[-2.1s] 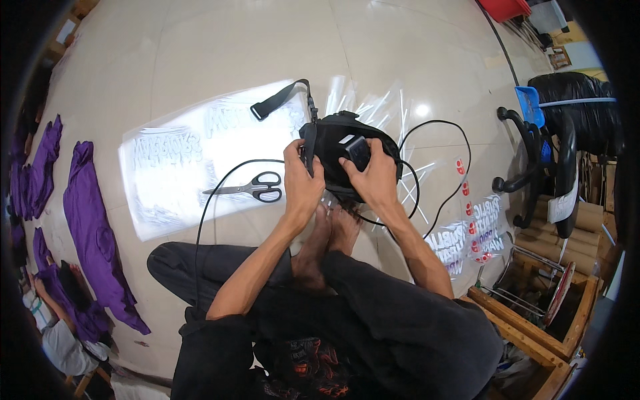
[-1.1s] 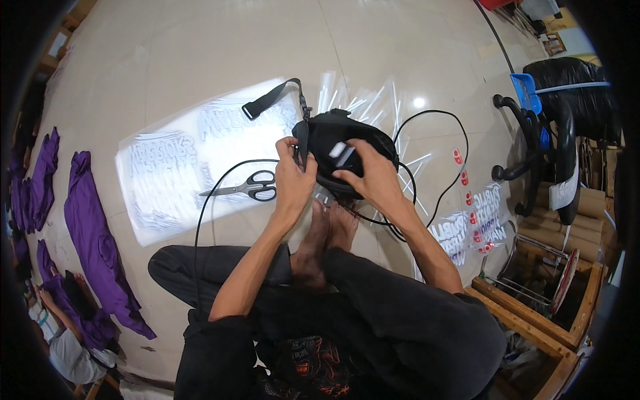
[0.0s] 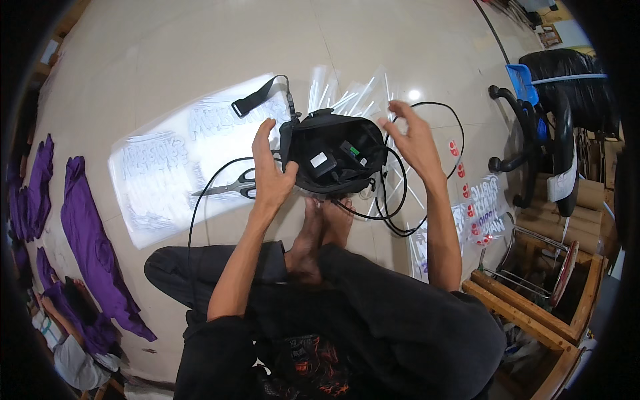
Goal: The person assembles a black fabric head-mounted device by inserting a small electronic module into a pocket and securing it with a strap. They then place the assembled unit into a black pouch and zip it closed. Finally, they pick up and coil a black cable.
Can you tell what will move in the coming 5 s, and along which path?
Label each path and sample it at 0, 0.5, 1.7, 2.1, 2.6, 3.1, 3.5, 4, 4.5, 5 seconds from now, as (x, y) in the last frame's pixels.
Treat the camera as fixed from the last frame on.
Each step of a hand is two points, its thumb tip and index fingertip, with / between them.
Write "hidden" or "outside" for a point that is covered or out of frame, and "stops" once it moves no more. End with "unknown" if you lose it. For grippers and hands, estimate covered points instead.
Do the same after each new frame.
black zippered pouch with strap: (334, 153) (332, 157) (338, 149) (337, 157) (345, 161) (329, 132) (338, 128) (336, 129) (328, 137) (341, 127)
left hand: (290, 160)/(274, 122) (298, 129)/(301, 110) (271, 102)/(286, 91) (263, 105)/(285, 98) (286, 97)/(310, 100) (282, 57)/(298, 91) (273, 57)/(294, 88) (337, 174)/(322, 164) (358, 184)/(352, 182) (358, 187)/(353, 173)
right hand: (379, 121)/(383, 115) (354, 153)/(351, 148) (336, 94)/(329, 100) (304, 121)/(307, 119) (313, 110)/(311, 110) (354, 136)/(353, 130) (392, 124)/(388, 119) (370, 168)/(374, 174) (365, 173)/(369, 186) (387, 158)/(390, 172)

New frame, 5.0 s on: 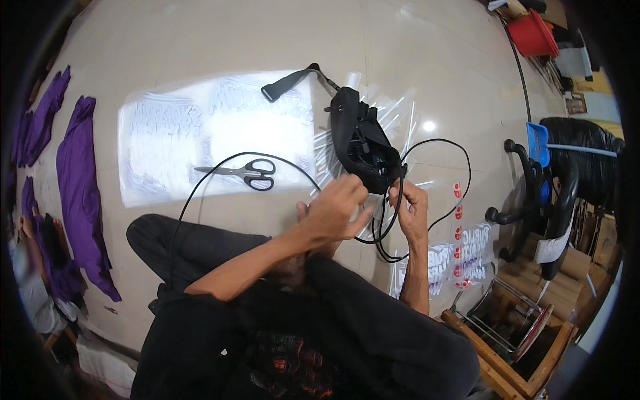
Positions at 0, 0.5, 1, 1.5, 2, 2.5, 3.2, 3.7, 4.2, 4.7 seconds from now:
black zippered pouch with strap: (364, 143) (378, 155) (392, 139) (379, 131) (376, 127) (389, 122) (391, 113) (380, 113) (379, 114) (396, 113)
left hand: (365, 206)/(364, 191) (355, 170)/(382, 129) (369, 144)/(382, 109) (370, 135)/(374, 112) (371, 129)/(380, 106) (375, 126)/(364, 110) (378, 114)/(368, 91) (376, 125)/(381, 95) (365, 112)/(369, 94) (410, 96)/(417, 88)
right hand: (400, 186)/(399, 199) (407, 201)/(408, 208) (442, 171)/(434, 181) (388, 128)/(394, 115) (382, 112)/(389, 111) (428, 124)/(435, 132) (448, 122)/(453, 109) (403, 104)/(405, 103) (405, 122)/(414, 96) (407, 127)/(419, 93)

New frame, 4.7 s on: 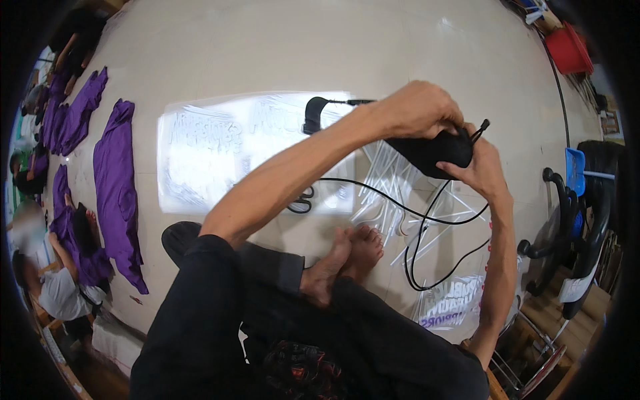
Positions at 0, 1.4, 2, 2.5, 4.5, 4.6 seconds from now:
black zippered pouch with strap: (435, 150) (474, 111) (469, 116) (473, 124) (466, 125) (466, 125)
loose black cable: (460, 262) (460, 262) (460, 262) (460, 262) (478, 254) (478, 253)
left hand: (450, 133)/(457, 125) (349, 243)/(360, 228) (330, 266)/(339, 249) (206, 305)/(190, 295) (335, 294)/(338, 288) (337, 294)/(341, 286)
right hand: (444, 164)/(459, 128) (482, 128)/(510, 100) (482, 140)/(488, 119) (462, 146)/(482, 130) (410, 253)/(419, 247) (412, 253)/(421, 249)

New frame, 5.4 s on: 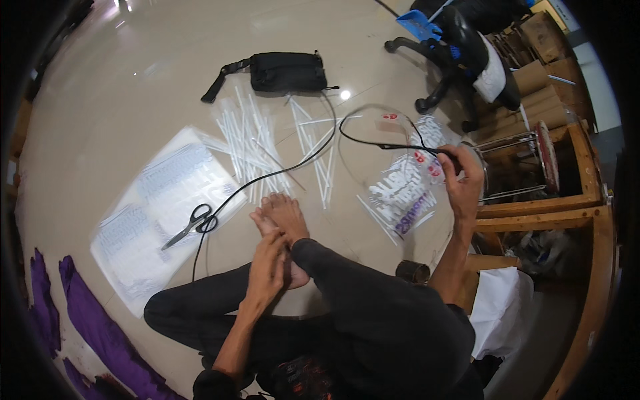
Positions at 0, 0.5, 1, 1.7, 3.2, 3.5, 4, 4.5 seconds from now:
loose black cable: (400, 146) (417, 115) (393, 183) (277, 163) (295, 256) (257, 277) (271, 265) (198, 216)
left hand: (284, 259)/(286, 236) (360, 182)/(362, 161) (288, 299)/(312, 302) (274, 221)/(278, 192) (230, 324)/(259, 337) (216, 320)/(237, 334) (229, 331)/(258, 341) (106, 239)/(141, 238)
right hand: (438, 155)/(441, 150) (459, 155)/(465, 129) (380, 212)/(382, 131) (270, 273)/(267, 256) (261, 309)/(256, 292) (271, 311)/(257, 296) (266, 275)/(267, 257) (259, 251)/(241, 236)

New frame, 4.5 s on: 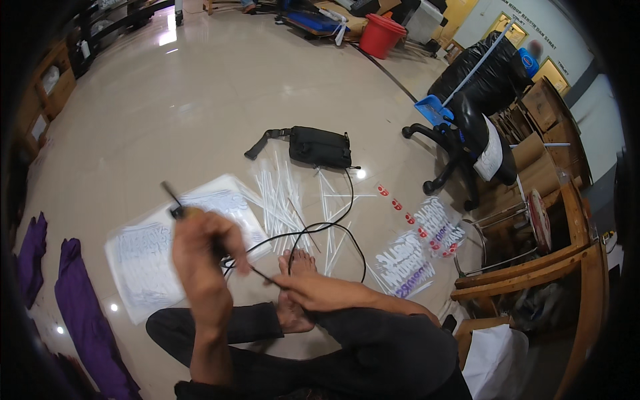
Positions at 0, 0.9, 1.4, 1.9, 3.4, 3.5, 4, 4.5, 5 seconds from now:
loose black cable: (225, 250) (186, 199) (206, 237) (257, 272) (275, 268) (277, 283) (265, 280) (135, 342) (127, 335)
left hand: (204, 225)/(228, 236) (205, 206)/(219, 217) (145, 229)/(175, 266) (265, 269)/(264, 300) (239, 259)/(258, 257) (253, 261)/(269, 263) (233, 275)/(238, 266) (123, 355)/(124, 351) (125, 358)/(122, 364)
right hand: (287, 283)/(274, 269) (282, 293)/(264, 276) (273, 244)/(262, 224) (285, 284)/(255, 267) (282, 248)/(277, 245) (277, 262)/(272, 253) (274, 270)/(260, 254) (281, 297)/(270, 286) (290, 297)/(279, 285)

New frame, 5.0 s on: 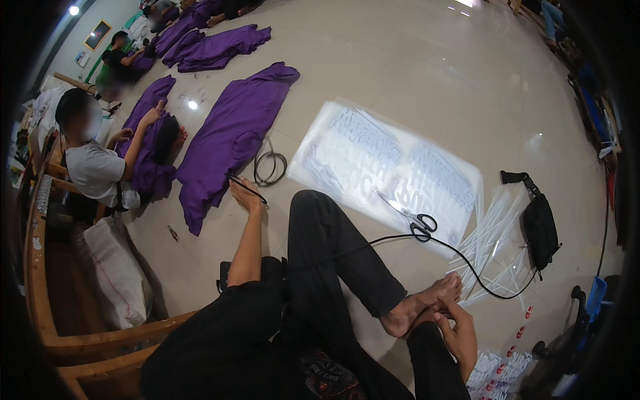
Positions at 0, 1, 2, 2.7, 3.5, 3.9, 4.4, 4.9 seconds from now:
loose black cable: (267, 170) (264, 157) (539, 116) hidden (600, 204) (514, 241) (547, 201) (477, 263)
left hand: (242, 179)/(231, 178) (278, 159)/(280, 148) unknown
right hand: (437, 318)/(441, 300) (435, 320)/(437, 299) (407, 261)/(455, 181) unknown

